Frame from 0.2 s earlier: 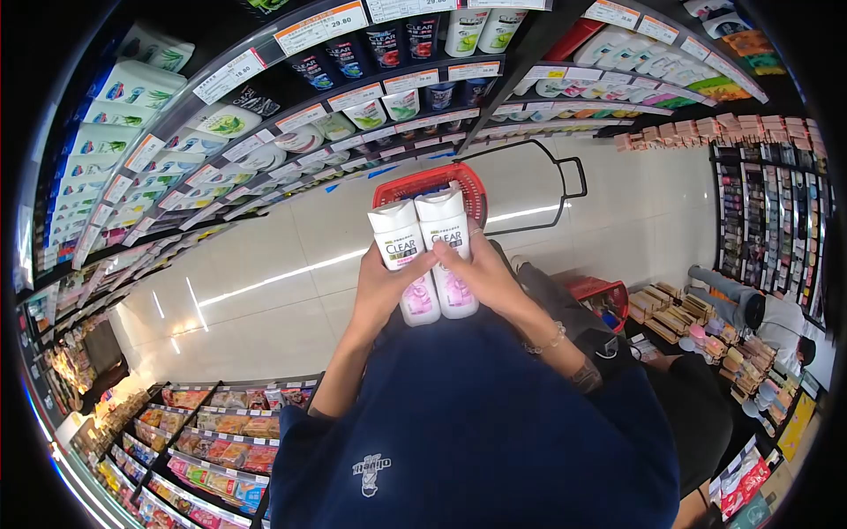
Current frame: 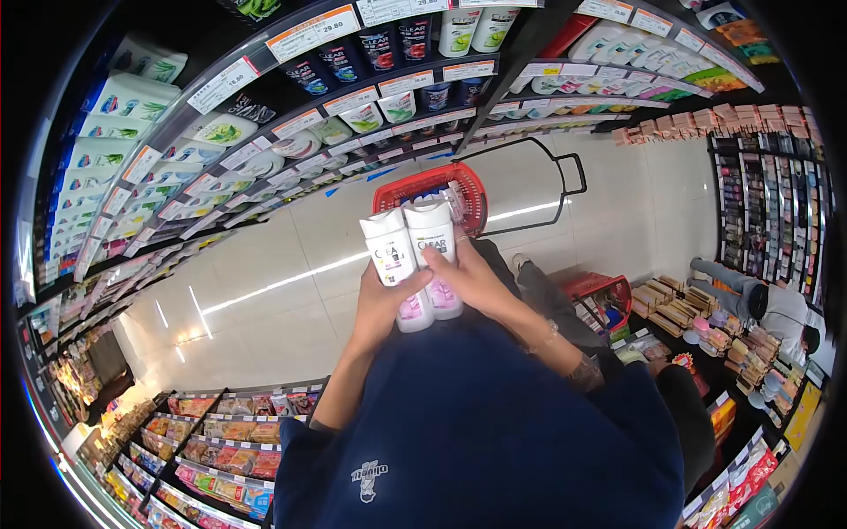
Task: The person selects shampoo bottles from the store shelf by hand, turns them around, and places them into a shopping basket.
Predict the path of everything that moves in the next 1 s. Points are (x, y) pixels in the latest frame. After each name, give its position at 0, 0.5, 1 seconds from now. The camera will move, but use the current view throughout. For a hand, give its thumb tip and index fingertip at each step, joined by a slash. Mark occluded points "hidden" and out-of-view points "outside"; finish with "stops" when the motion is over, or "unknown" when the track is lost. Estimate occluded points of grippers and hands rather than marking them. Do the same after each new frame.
white and pink Clear shampoo bottle: (397, 270) (399, 257) (387, 251)
white and pink Clear shampoo bottle: (435, 259) (433, 259) (420, 248)
left hand: (426, 273)/(414, 247) (422, 262)/(420, 241) (404, 248)/(407, 235)
right hand: (428, 250)/(434, 223) (431, 245)/(426, 239) (441, 260)/(434, 254)

